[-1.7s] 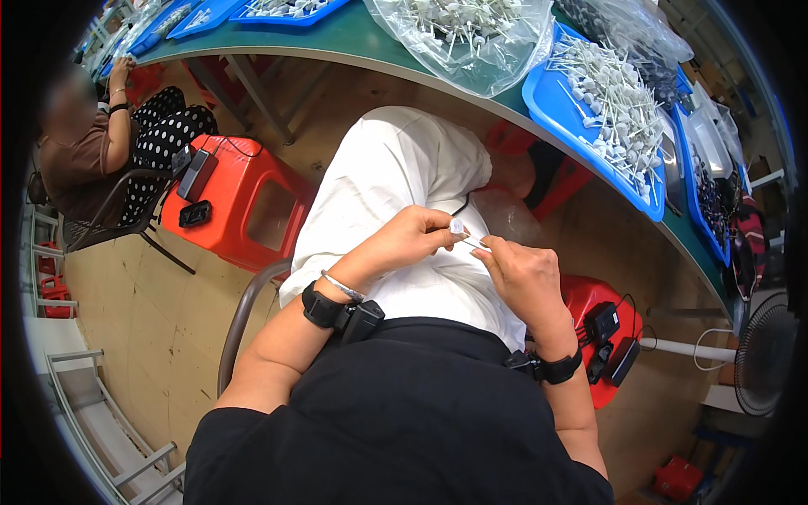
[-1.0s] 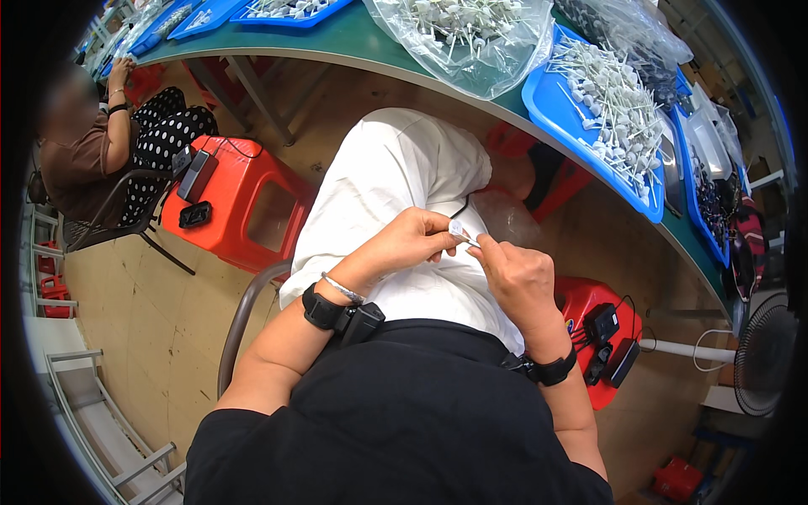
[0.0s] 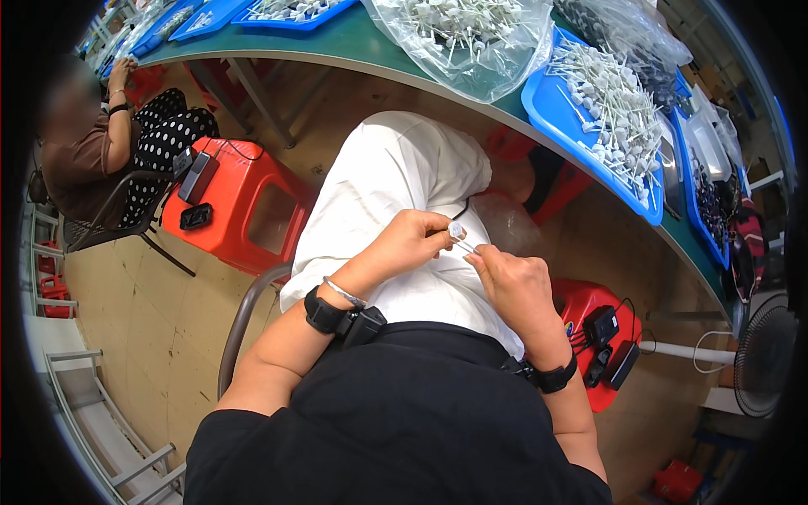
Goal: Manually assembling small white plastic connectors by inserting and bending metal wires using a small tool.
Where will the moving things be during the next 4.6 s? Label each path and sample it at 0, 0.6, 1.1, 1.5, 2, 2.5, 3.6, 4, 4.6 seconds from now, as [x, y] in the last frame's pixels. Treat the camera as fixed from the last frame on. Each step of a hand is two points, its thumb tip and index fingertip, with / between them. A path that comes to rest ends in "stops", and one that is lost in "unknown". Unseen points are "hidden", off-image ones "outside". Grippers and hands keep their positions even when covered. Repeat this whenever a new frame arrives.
left hand: [457, 236]/[462, 236] [466, 236]/[455, 254] [463, 243]/[460, 255] [459, 235]/[470, 238] [459, 231]/[471, 232] [457, 236]/[469, 233] [459, 235]/[464, 233] [460, 239]/[464, 238] [458, 245]/[469, 241]
right hand: [469, 260]/[490, 267] [473, 259]/[486, 253] [476, 253]/[492, 252] [474, 256]/[488, 243] [472, 256]/[484, 254] [470, 257]/[480, 260] [474, 254]/[464, 274] stops

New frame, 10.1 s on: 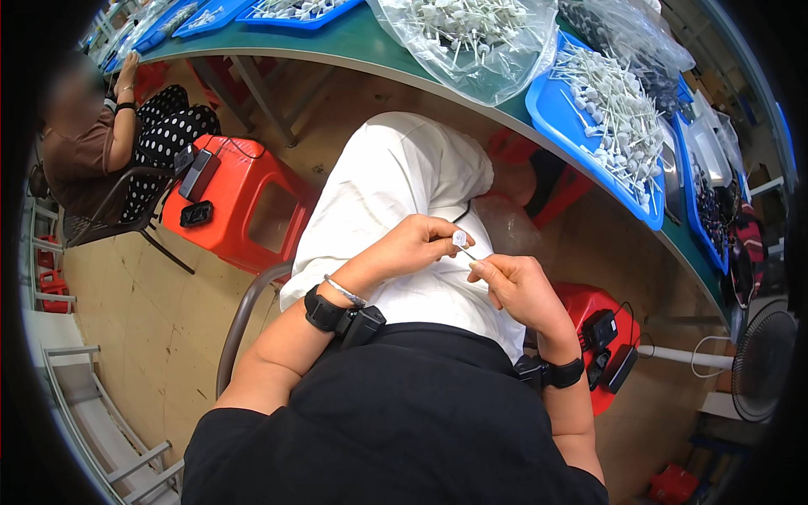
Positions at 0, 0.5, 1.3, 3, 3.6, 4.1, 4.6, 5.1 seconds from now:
right hand: [476, 264]/[473, 281] [469, 267]/[473, 270] [474, 260]/[472, 271] [469, 256]/[468, 255] [477, 251]/[489, 238] [473, 256]/[492, 258] stops

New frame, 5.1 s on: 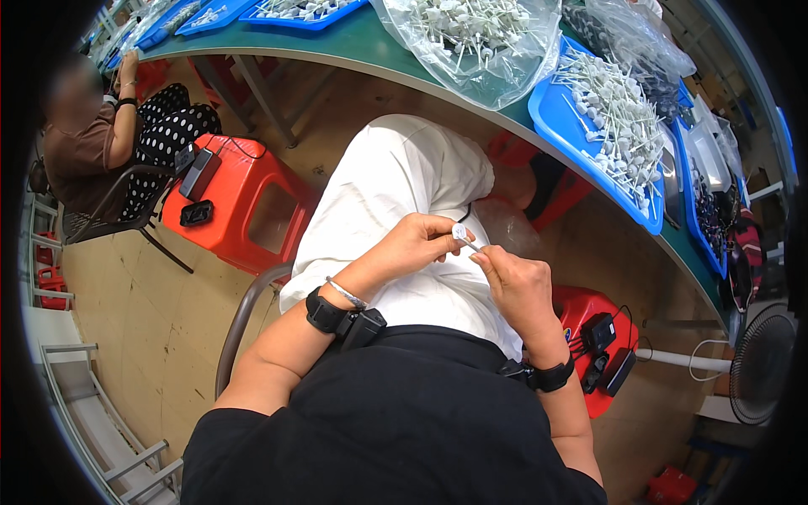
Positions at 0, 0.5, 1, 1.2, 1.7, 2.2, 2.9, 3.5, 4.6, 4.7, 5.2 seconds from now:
left hand: [464, 239]/[472, 241] [462, 237]/[470, 239] [466, 241]/[471, 243] [463, 242]/[468, 245] [462, 244]/[462, 254] [464, 244]/[457, 259] [462, 239]/[462, 248] [467, 232]/[473, 233] [465, 231]/[465, 235] stops
right hand: [475, 258]/[490, 264] [471, 262]/[475, 269] [472, 260]/[486, 260] [471, 260]/[489, 262] [475, 261]/[492, 257] [477, 258]/[488, 241] [477, 256]/[487, 242] [475, 255]/[483, 247] [470, 258]/[477, 255] [469, 259]/[474, 258] [470, 261]/[467, 275]

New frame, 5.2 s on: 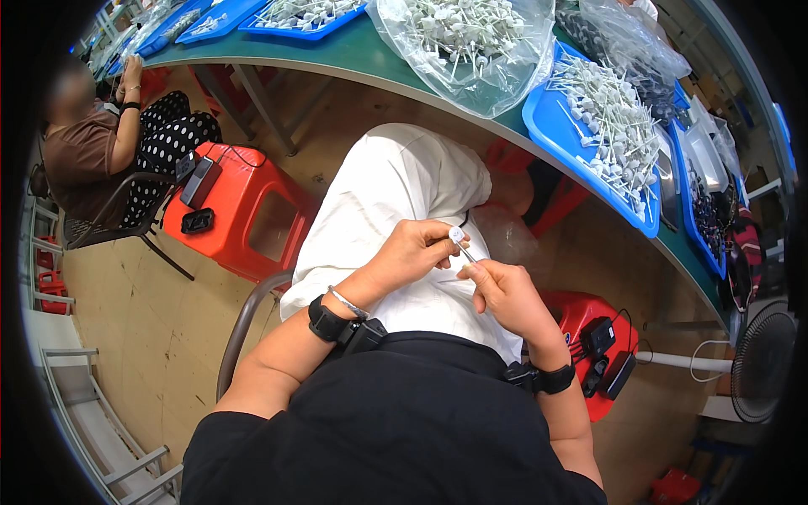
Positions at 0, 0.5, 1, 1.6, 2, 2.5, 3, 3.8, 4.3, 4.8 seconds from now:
left hand: [463, 242]/[464, 243] [461, 243]/[470, 237] [458, 247]/[473, 242] [459, 253]/[465, 253] [458, 253]/[454, 264] [458, 254]/[453, 267] [459, 245]/[470, 246] [457, 245]/[469, 239] [455, 249]/[469, 241] [454, 256]/[471, 247]
right hand: [468, 268]/[464, 281] [472, 267]/[480, 254] [467, 268]/[476, 249] [472, 266]/[479, 252] [472, 267]/[480, 251] [473, 266]/[482, 254] [472, 266]/[483, 254] [469, 269]/[474, 276] [471, 267]/[460, 290] [471, 270]/[460, 295]

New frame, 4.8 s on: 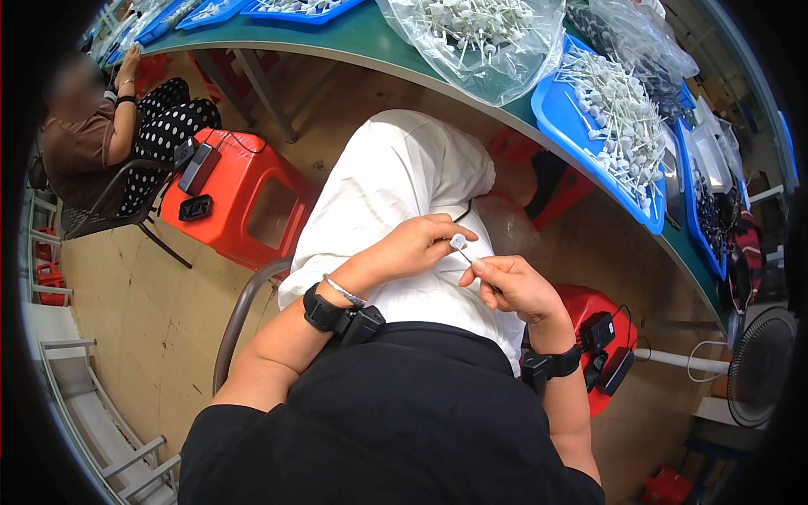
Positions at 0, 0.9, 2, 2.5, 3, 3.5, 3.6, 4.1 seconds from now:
small white plastic connector: [458, 241] [459, 241] [459, 241] [460, 240] [458, 238] [476, 228] [478, 228] [482, 218]
metal tweezers: [468, 259] [471, 258] [471, 259] [471, 259] [474, 257] [496, 233] [498, 232] [509, 235]
left hand: [456, 246]/[474, 237] [459, 251]/[478, 243] [461, 249]/[477, 241] [461, 249]/[476, 241] [461, 248]/[475, 236] [470, 239]/[484, 224] [472, 238]/[485, 228] [471, 234]/[481, 210]
right hand: [474, 261]/[463, 286] [477, 262]/[465, 288] [478, 261]/[466, 287] [477, 264]/[465, 289] [482, 261]/[468, 285] [476, 246]/[477, 245] [477, 247]/[475, 245] [482, 241]/[479, 244]

